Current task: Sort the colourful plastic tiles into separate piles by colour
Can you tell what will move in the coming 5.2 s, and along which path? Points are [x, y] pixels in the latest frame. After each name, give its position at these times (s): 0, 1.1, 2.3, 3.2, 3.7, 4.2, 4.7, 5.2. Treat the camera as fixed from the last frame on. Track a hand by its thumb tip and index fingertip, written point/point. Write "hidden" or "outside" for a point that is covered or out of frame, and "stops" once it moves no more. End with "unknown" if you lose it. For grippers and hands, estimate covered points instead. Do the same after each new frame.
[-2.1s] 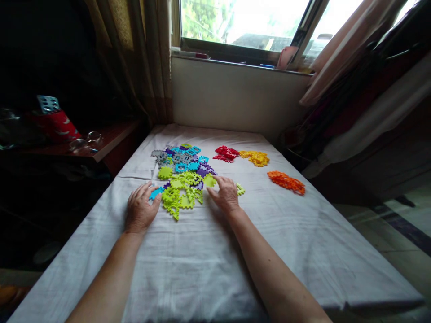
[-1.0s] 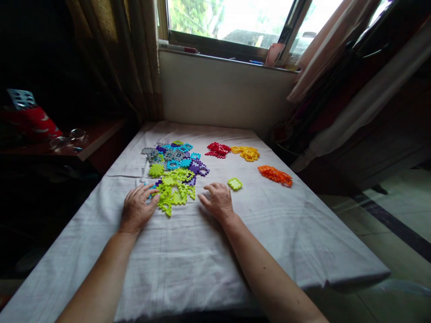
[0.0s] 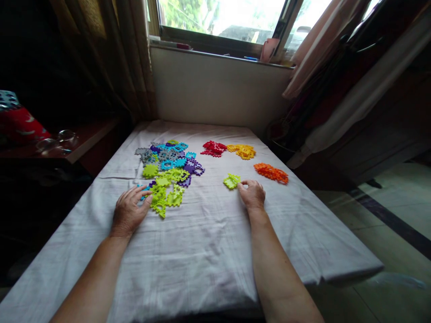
lime square tile: [175, 196] [174, 196] [175, 200] [229, 181] [232, 180] hidden hidden hidden
lime patterned square tile: hidden [159, 192] [160, 196] [166, 196] [180, 196] [224, 182] stops
left hand: [150, 197]/[151, 194] [154, 199]/[153, 192] [161, 201]/[157, 190] [167, 204]/[162, 189] [178, 208]/[176, 189] [158, 199]/[158, 189] [161, 209]/[156, 196] [164, 206]/[157, 202]
right hand: [240, 184]/[239, 185] [178, 198]/[180, 189] [179, 210]/[178, 195] [223, 183]/[224, 177] [188, 198]/[186, 192] [228, 181]/[228, 180] [231, 181]/[228, 178] [195, 198]/[194, 197]

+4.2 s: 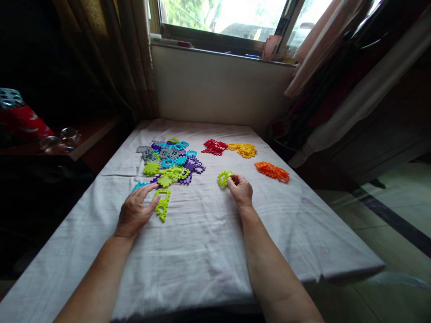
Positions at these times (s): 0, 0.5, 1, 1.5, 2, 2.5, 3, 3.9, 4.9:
lime open triangular tile: [162, 213] [162, 213] [169, 207] [176, 204] [234, 172] [232, 178] hidden hidden hidden
lime square frame tile: [162, 196] [162, 196] [166, 193] [168, 195] [167, 196] [164, 196] [175, 193] [244, 176] [237, 179]
left hand: [159, 196]/[159, 186] [162, 206]/[157, 193] [165, 202]/[158, 199] [168, 206]/[165, 204] [165, 203]/[164, 199] [166, 204]/[163, 203] [174, 204]/[174, 200] [172, 202]/[173, 188] [168, 187]/[161, 181]
right hand: [228, 179]/[228, 177] [231, 179]/[229, 176] [196, 196]/[195, 194] [180, 211]/[183, 206] [235, 178]/[237, 177] [238, 179]/[239, 180] [197, 192]/[196, 191] [247, 178]/[248, 179] [254, 174]/[249, 176]

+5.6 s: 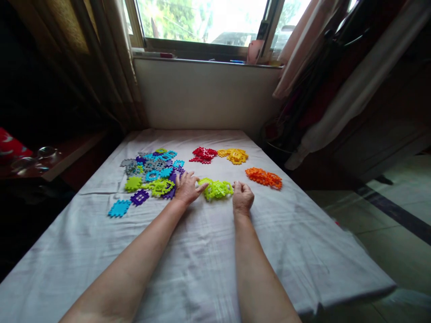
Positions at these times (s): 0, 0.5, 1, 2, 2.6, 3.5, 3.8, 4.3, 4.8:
lime lattice tile: [159, 188] [156, 186] [152, 185] [211, 186] [211, 186] hidden hidden hidden hidden
lime square frame tile: hidden hidden [166, 186] [166, 186] [167, 187] [207, 182] [207, 182] [207, 182] hidden
lime lattice tile: hidden hidden hidden [157, 184] [157, 184] [157, 184] [157, 184] [159, 185] [201, 180]
left hand: [207, 183]/[200, 182] [181, 189]/[179, 179] [161, 190]/[161, 188] [210, 175]/[213, 176] [168, 192]/[162, 185] [197, 183]/[195, 179] [160, 187]/[155, 180] [156, 189]/[151, 187] [198, 185]/[195, 180]
right hand: [238, 179]/[233, 183] [237, 179]/[232, 183] [245, 181]/[241, 183] [246, 171]/[243, 176] stops

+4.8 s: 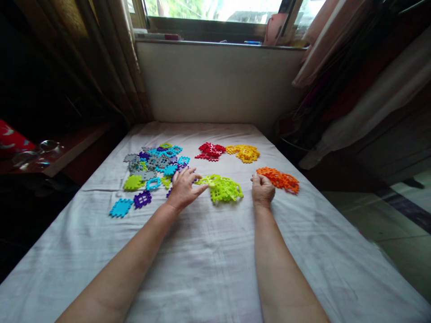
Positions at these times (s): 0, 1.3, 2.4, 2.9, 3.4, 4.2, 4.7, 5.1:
small lime tile: [166, 182] [179, 180] [214, 181] hidden hidden hidden hidden hidden
lime solid square tile: [133, 183] [133, 183] [132, 182] [205, 177] [222, 180] stops
lime window tile: hidden hidden hidden [136, 185] [136, 185] [141, 187] [144, 189] [192, 191]
grey solid square tile: hidden hidden hidden [143, 176] [143, 176] [161, 186] stops
left hand: [204, 186]/[201, 180] [181, 186]/[174, 184] [136, 185]/[126, 180] [204, 185]/[199, 172] [214, 184]/[212, 174] [158, 188]/[158, 180] [142, 187]/[138, 185] [191, 183]/[187, 183]

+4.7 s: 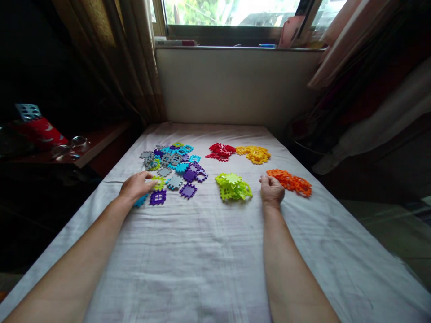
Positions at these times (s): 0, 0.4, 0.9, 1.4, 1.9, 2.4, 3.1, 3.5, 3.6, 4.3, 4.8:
lime window tile: [158, 183] [203, 187] [215, 193] [215, 193] [215, 193] [215, 193] [215, 193] [215, 193] [215, 193] hidden hidden
small lime tile: [155, 165] [155, 165] [155, 165] [157, 163] [178, 162] [218, 177] hidden hidden hidden hidden hidden
lime arch frame tile: [177, 144] [177, 144] [177, 144] [177, 144] [177, 144] [177, 144] [179, 143] [197, 146] [206, 156] hidden hidden
pile of lime tiles: [234, 188] [234, 188] [234, 188] [234, 188] [234, 188] [234, 188] [234, 188] [234, 188] [234, 188] [229, 187] [241, 172]
left hand: [156, 181]/[152, 179] [202, 180]/[198, 180] [193, 172]/[193, 169] [159, 169]/[157, 161] [183, 167]/[179, 161] [219, 188]/[219, 176] [178, 147]/[176, 147] [194, 151]/[195, 151] [204, 162]/[205, 161] [192, 190]/[195, 180] [183, 191]/[185, 181]
right hand: [264, 174]/[260, 178] [265, 175]/[260, 178] [264, 175]/[260, 178] [263, 174]/[259, 179] [263, 174]/[259, 179] [262, 174]/[258, 179] [260, 175]/[257, 181] [260, 175]/[256, 180] [260, 175]/[256, 180] [209, 196]/[210, 184] [225, 175]/[227, 168]

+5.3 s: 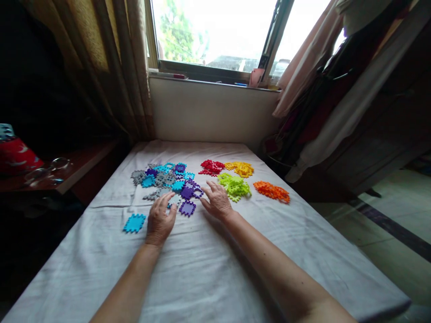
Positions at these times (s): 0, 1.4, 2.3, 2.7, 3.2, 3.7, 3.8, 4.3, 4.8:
heap of grey, blue and purple tiles: [165, 183] [164, 199] [167, 200] stops
purple solid square tile: [187, 208] [187, 208] [187, 208] [187, 208] [187, 208] [194, 222] [195, 223] [227, 208] [230, 207]
purple window tile: [159, 219] [159, 219] [159, 219] [159, 219] [159, 219] [163, 224] [160, 226] [161, 225] [183, 222]
left hand: [172, 203]/[173, 193] [127, 200]/[124, 195] [130, 199]/[129, 195] [140, 203]/[141, 197] [146, 209]/[142, 197] [169, 230]/[169, 216] [165, 229]/[162, 216] [161, 229]/[160, 225] [174, 218]/[175, 217]
right hand: [201, 198]/[201, 188] [142, 193]/[145, 189] [162, 173]/[162, 169] [168, 180]/[168, 176] [204, 195]/[199, 189] [194, 231]/[196, 224] [195, 231]/[196, 224] [227, 212]/[228, 205] [210, 214]/[207, 209]

